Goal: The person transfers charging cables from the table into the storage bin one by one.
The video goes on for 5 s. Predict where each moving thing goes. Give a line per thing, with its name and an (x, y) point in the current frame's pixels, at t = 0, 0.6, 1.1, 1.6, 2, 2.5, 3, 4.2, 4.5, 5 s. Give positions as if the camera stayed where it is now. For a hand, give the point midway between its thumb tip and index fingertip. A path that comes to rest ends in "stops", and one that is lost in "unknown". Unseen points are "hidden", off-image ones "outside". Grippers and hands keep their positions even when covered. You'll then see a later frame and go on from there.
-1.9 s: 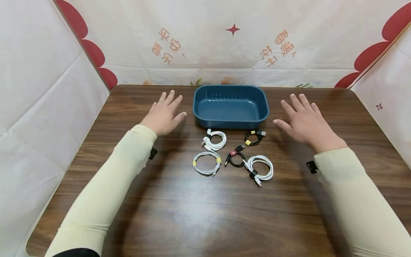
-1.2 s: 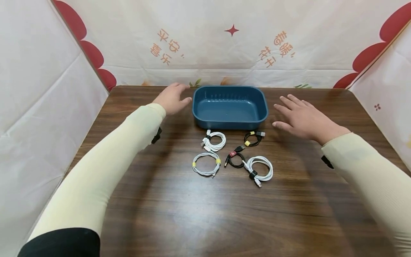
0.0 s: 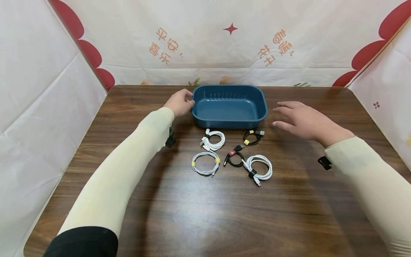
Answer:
black cable with yellow ties: (252, 137) (252, 137) (252, 137) (252, 137) (251, 139) (252, 141) (251, 141) (250, 138) (252, 132) (254, 128)
right hand: (280, 118) (269, 130) (262, 136) (256, 139) (254, 141) (255, 144) (255, 142) (255, 139) (256, 132) (258, 128)

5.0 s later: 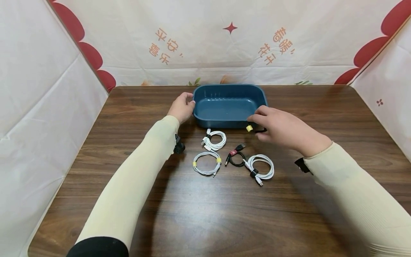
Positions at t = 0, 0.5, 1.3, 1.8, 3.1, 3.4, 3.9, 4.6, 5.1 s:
black cable with yellow ties: (255, 127) (254, 121) (249, 109) (241, 106) (233, 104) (234, 105) (237, 109) (239, 112) (241, 112)
right hand: (259, 128) (257, 123) (252, 111) (245, 108) (238, 105) (239, 106) stops

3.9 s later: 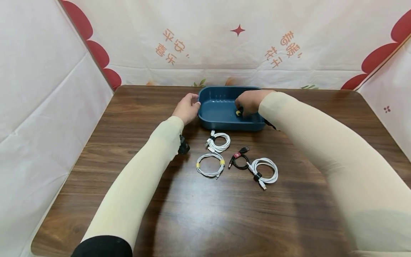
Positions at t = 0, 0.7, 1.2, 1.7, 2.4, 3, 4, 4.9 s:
right hand: (246, 112) (248, 113) (247, 110) (255, 111) (268, 130) (268, 148) (259, 172) (258, 179)

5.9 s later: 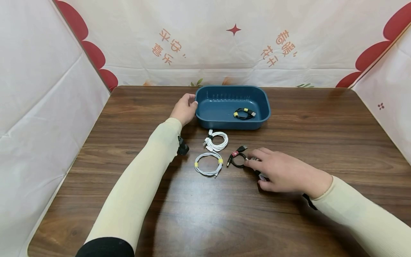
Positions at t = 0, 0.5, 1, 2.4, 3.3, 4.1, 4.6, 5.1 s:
large white cable with black strap: (262, 169) (260, 163) (259, 160) (257, 140) (258, 126) (259, 115) (257, 112) (253, 106)
right hand: (258, 170) (260, 163) (260, 161) (257, 142) (258, 128) (259, 117) (257, 112) (253, 107)

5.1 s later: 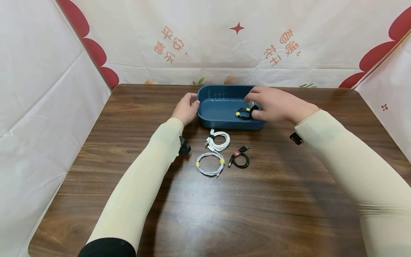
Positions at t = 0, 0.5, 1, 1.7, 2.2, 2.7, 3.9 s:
large white cable with black strap: (256, 106) (253, 102) (247, 103) (247, 109) stops
right hand: (256, 106) (253, 103) (248, 105) (247, 107) (248, 106) (250, 106) (255, 124)

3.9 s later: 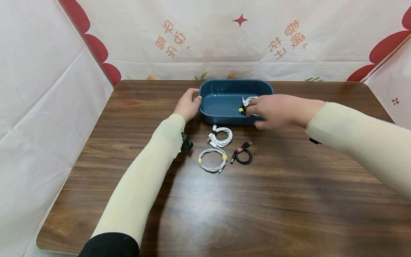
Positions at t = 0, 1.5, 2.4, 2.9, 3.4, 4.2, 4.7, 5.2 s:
black cable with red tie: (242, 155) (239, 156) (239, 157) (238, 155) (238, 157) (240, 153) (240, 141) (242, 127)
right hand: (258, 121) (244, 159) (245, 159) (244, 157) (243, 160) (244, 154) (246, 144) (247, 129)

